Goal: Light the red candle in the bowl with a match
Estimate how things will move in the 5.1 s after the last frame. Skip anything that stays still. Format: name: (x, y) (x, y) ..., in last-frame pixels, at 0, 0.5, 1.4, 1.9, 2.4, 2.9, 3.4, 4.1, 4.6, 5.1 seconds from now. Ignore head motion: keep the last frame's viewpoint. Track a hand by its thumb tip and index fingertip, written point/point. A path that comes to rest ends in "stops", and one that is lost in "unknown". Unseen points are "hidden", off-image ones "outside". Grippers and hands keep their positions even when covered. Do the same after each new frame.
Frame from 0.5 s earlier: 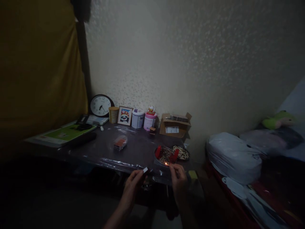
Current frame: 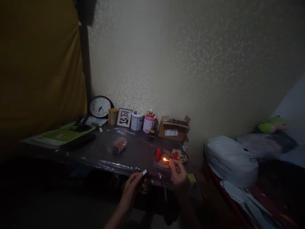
wooden matchstick: (167, 160) (164, 152) (162, 149) (162, 149) (161, 149) (162, 148) (171, 145) (192, 161) (187, 157) (189, 161)
right hand: (171, 162)/(170, 162) (168, 155)/(168, 155) (165, 151)/(164, 151) (164, 151)/(164, 151) (164, 150)/(163, 151) (165, 151)/(164, 151) (176, 149)/(176, 149) (193, 160)/(195, 162) (188, 157)/(188, 159) (187, 160)/(186, 162)

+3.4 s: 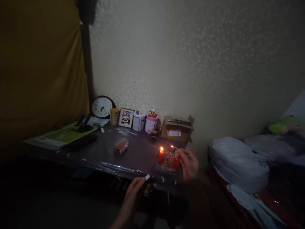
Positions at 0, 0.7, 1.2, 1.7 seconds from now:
wooden matchstick: (174, 148) (197, 164) (192, 160) (194, 165)
right hand: (181, 152)/(180, 152) (198, 163)/(200, 166) (192, 160)/(193, 162) (191, 164)/(191, 166)

